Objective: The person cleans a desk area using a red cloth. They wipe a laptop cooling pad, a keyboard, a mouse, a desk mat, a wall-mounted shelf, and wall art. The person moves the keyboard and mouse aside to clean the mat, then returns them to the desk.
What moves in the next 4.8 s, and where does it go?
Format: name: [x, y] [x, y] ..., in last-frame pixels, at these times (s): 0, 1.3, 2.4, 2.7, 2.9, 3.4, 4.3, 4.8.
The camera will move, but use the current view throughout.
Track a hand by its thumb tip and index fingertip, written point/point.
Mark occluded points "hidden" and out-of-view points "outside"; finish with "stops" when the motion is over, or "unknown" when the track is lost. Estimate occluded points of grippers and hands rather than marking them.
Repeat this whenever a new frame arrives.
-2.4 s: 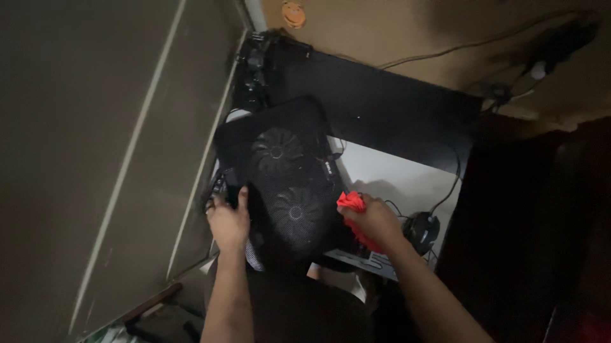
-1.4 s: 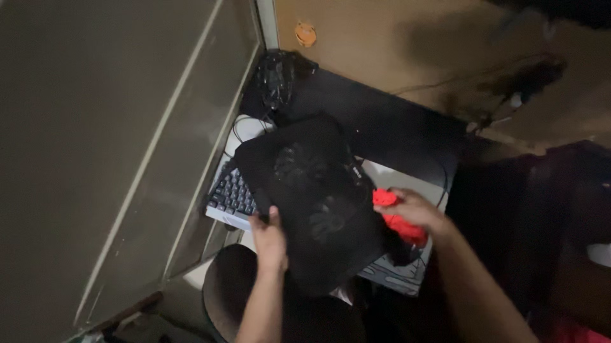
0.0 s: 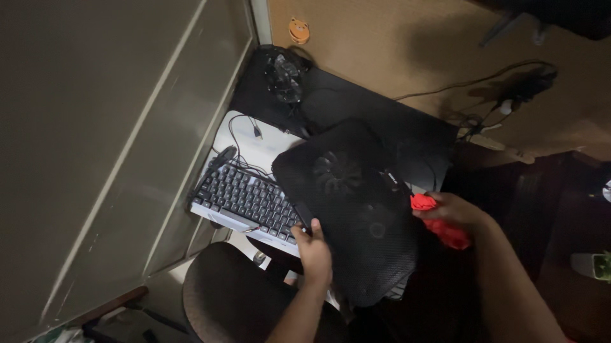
black laptop cooling pad: [348, 208] [374, 234] [391, 232] [387, 229] [390, 228] [456, 238] [433, 240] [430, 247]
red cloth: [439, 220] [476, 260] [432, 301] [456, 297] [452, 278] hidden hidden [579, 232]
left hand: [315, 221]/[313, 224] [339, 237]/[340, 233] [386, 258]/[372, 235] [410, 261]/[376, 233] [423, 268]/[394, 240] [323, 184]/[339, 194] [363, 207]/[372, 184] [349, 213]/[357, 189]
right hand: [415, 214]/[414, 208] [449, 247]/[448, 240] [401, 321]/[414, 257] [413, 307]/[423, 273] [432, 305]/[451, 275] [535, 334]/[531, 285] [508, 277]/[498, 247] outside

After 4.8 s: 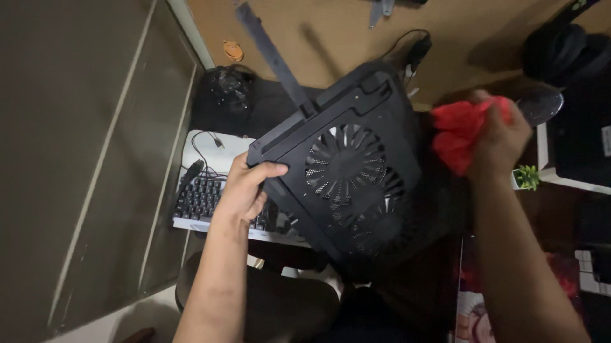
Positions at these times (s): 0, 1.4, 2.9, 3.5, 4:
black laptop cooling pad: [353, 176] [345, 160] [301, 144] [320, 202] [317, 202]
red cloth: [465, 131] [371, 117] [422, 157] [397, 175] [421, 219]
left hand: [282, 168]/[285, 149] [267, 181]/[264, 160] [215, 182]/[213, 160] [247, 229]/[246, 205] [262, 219]/[256, 211]
right hand: [490, 98]/[483, 95] [356, 148]/[349, 110] [436, 156]/[445, 132] [378, 198]/[368, 161] [394, 238]/[395, 197]

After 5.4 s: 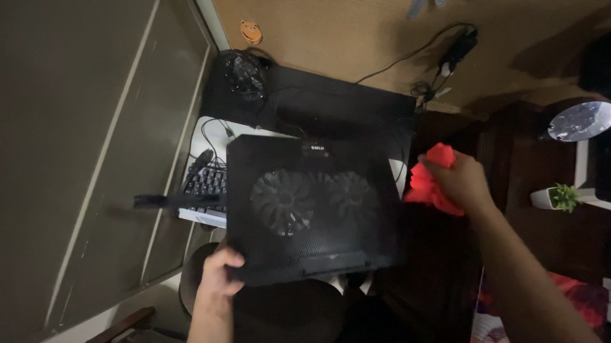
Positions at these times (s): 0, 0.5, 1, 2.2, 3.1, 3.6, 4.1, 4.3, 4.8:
black laptop cooling pad: [313, 208] [327, 225] [346, 210] [430, 231] outside outside outside outside outside
red cloth: [432, 181] [422, 197] [439, 215] [603, 286] outside outside outside outside outside
left hand: [235, 260]/[253, 228] [250, 285]/[258, 259] [284, 217]/[282, 210] [359, 216]/[359, 208] [551, 334]/[533, 316] [555, 335]/[532, 313] [556, 332]/[518, 294] [560, 323]/[519, 298] [495, 291]/[458, 273]
right hand: [426, 160]/[433, 161] [402, 174]/[394, 186] [426, 189]/[423, 192] [588, 247]/[573, 245] outside outside outside outside outside

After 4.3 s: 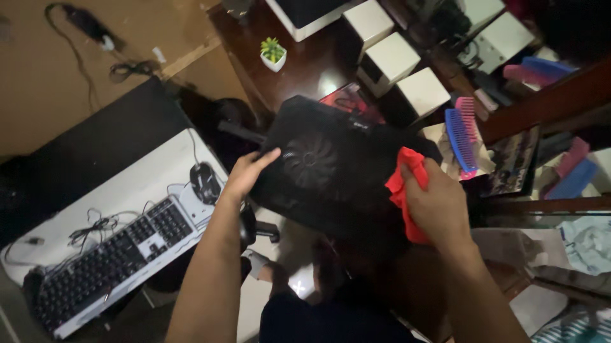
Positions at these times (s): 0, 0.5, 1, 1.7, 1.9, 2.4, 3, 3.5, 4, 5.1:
black laptop cooling pad: [339, 171] [348, 160] [348, 160] hidden hidden hidden hidden hidden hidden hidden
red cloth: [408, 191] [245, 207] [6, 244] outside outside outside outside outside outside outside
left hand: [275, 151]/[269, 158] [201, 182]/[195, 192] [93, 231]/[99, 234] outside outside outside outside outside outside outside
right hand: [405, 167]/[415, 173] [290, 164]/[306, 169] [106, 188]/[116, 176] [37, 212]/[32, 200] [31, 210]/[25, 201] [16, 198]/[15, 185] outside outside outside [89, 139]/[57, 131]

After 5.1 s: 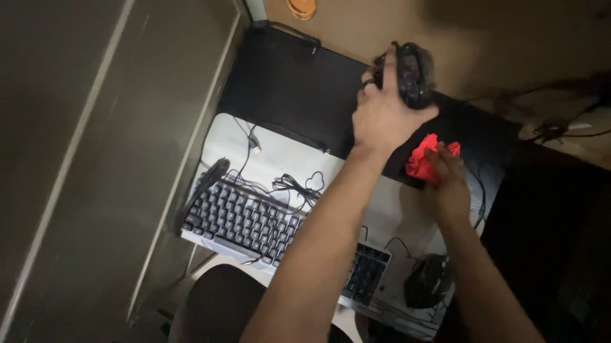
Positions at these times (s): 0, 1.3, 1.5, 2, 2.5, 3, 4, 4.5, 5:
red cloth: [430, 158] [444, 156] stops
black and silver keyboard: [282, 238] [298, 249] [292, 253] [311, 248] [332, 237] [351, 243] [356, 270] [385, 332] outside
small black wired microphone: [212, 176] [213, 195] [208, 221] [209, 249] [215, 215] [230, 199] [238, 193] stops
left hand: [433, 114]/[388, 49] [202, 218]/[193, 211] [199, 245]/[185, 232] [201, 271]/[191, 260] [207, 235]/[188, 223] [228, 233]/[206, 213] [236, 271]/[224, 253] [293, 295]/[317, 286] outside
right hand: [432, 180]/[428, 151] [317, 273]/[335, 233] [318, 279]/[336, 240] [344, 233]/[357, 229] [381, 229]/[392, 224] [416, 239]/[423, 240] [428, 283]/[433, 286] outside outside

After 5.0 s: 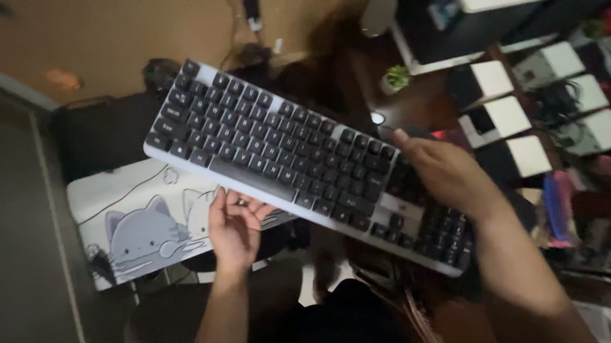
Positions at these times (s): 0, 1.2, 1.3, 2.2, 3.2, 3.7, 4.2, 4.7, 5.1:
black and silver keyboard: [310, 167] [458, 209] [459, 210] [463, 209] [465, 209] [450, 195] [450, 195] [450, 195] hidden
left hand: [212, 193]/[247, 183] [351, 172]/[357, 170] [352, 172]/[361, 169] [358, 179]/[357, 170] [358, 182]/[353, 170] [322, 204]/[316, 193] [206, 273]/[198, 266] [108, 275]/[90, 273] [97, 270]/[81, 262]
right hand: [402, 140]/[403, 165] [512, 199]/[517, 213] [512, 198]/[517, 212] [510, 196]/[526, 194] [504, 203]/[497, 191] [413, 229]/[396, 219] [283, 221]/[270, 218] [223, 161]/[222, 149] [219, 124]/[212, 110]

